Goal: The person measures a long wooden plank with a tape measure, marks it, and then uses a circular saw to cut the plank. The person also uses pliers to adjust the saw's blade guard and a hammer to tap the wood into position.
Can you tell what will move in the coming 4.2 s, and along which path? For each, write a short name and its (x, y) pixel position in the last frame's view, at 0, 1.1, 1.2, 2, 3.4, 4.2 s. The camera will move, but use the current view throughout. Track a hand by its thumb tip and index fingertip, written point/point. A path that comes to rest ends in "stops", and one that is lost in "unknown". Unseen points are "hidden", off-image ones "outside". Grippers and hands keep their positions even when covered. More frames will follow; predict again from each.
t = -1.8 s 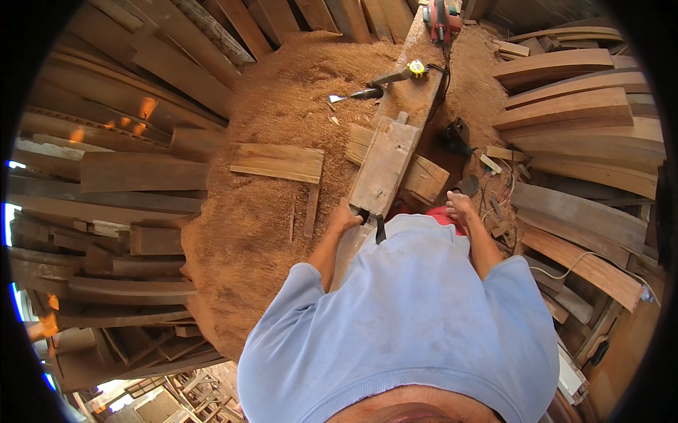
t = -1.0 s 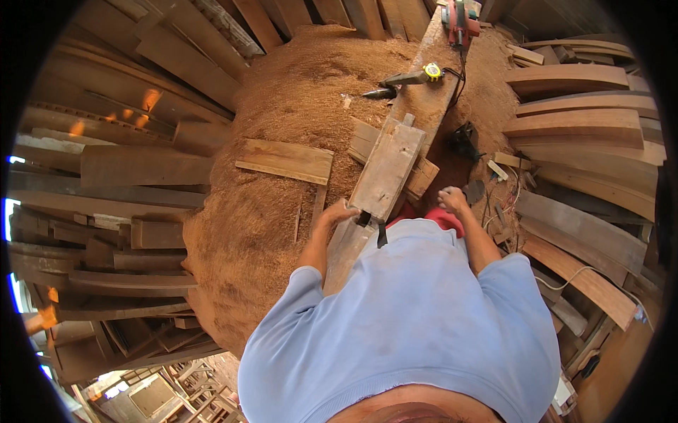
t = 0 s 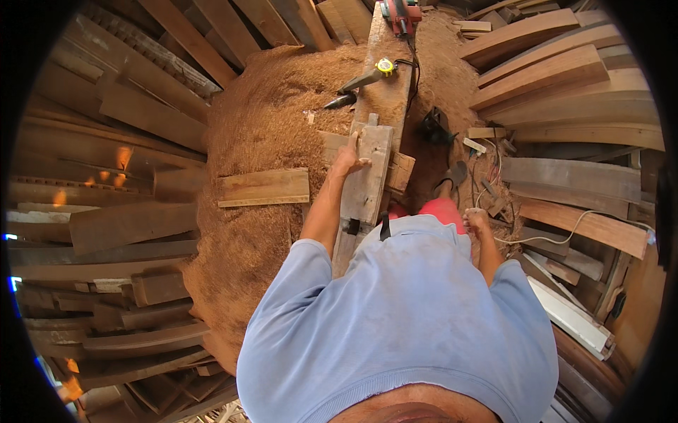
left hand: (370, 162)/(354, 132) (382, 170)/(369, 142) (386, 178)/(370, 149) (384, 200)/(374, 164) (374, 156)/(353, 144) (369, 148)/(350, 137)
right hand: (466, 211)/(464, 215) (469, 228)/(467, 236) (469, 223)/(466, 230) (467, 221)/(468, 224) (464, 184)/(464, 187) (463, 233)/(462, 237)

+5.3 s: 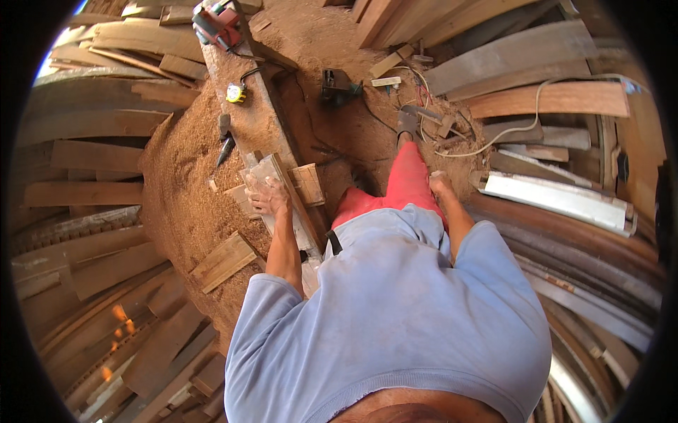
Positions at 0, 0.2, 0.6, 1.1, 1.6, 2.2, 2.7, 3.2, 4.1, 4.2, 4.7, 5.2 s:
red-handled pliers: hidden (422, 96) (422, 96) (428, 93) (411, 97) (364, 146) (358, 152) (259, 165) (265, 169) (265, 168) (259, 169) (259, 170)
left hand: (269, 178)/(248, 177) (268, 184)/(247, 181) (267, 195)/(244, 197) (258, 197)/(240, 204) (263, 192)/(243, 200) (370, 158)/(346, 165) (357, 150)/(345, 152) (318, 255)/(298, 270) (318, 255)/(301, 272) (318, 255)/(302, 271) (315, 261)/(305, 271) (314, 264)/(306, 271)
right hand: (431, 176)/(430, 178) (429, 149)/(429, 153) (430, 113)/(436, 116) (431, 102)/(439, 103) (415, 102)/(418, 107) (379, 151)/(384, 155) (371, 159)/(369, 158) (277, 168)/(262, 159) (270, 179)/(262, 161) (270, 178)/(263, 160) (263, 183)/(263, 157) (264, 183)/(263, 158)

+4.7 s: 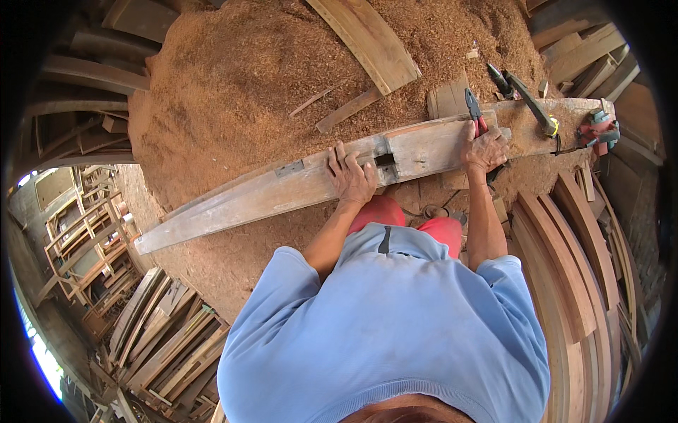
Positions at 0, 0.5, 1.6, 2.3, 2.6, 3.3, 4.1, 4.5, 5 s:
left hand: (367, 166)/(354, 152) (365, 165)/(354, 154) (358, 142)/(343, 126) unknown
right hand: (469, 123)/(492, 130) (469, 124)/(491, 130) (469, 124)/(492, 130) (470, 122)/(492, 128) (469, 124)/(492, 130) (468, 121)/(490, 126) (472, 122)/(495, 128) (472, 118)/(496, 124) (476, 103)/(499, 108)

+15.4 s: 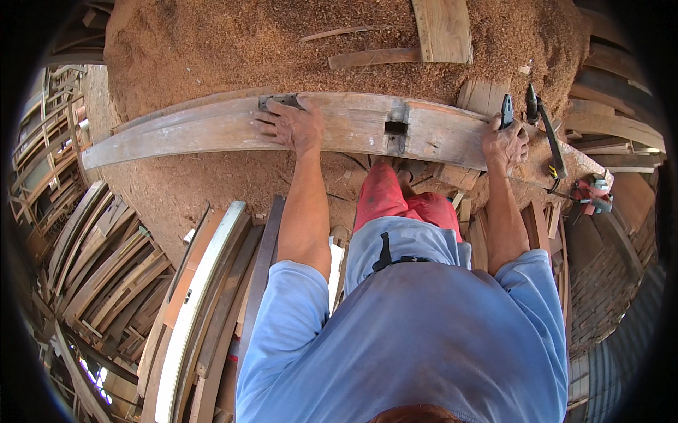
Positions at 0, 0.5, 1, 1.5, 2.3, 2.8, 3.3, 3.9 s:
red-handled pliers: (506, 114) (506, 114) (506, 114) (505, 113) (523, 131) (468, 212) (452, 222) (469, 197)
left hand: (301, 100)/(264, 105) (301, 100)/(264, 105) (301, 100)/(264, 105) (300, 99)/(266, 104) (297, 95)/(264, 102) (294, 91)/(263, 98) (406, 106)/(400, 75) (461, 123)/(474, 100)
right hand: (497, 117)/(515, 123) (497, 118)/(513, 123) (497, 117)/(513, 123) (496, 118)/(512, 123) (516, 130)/(518, 136) (486, 210)/(480, 210) (452, 220)/(453, 214) (463, 203)/(463, 202)

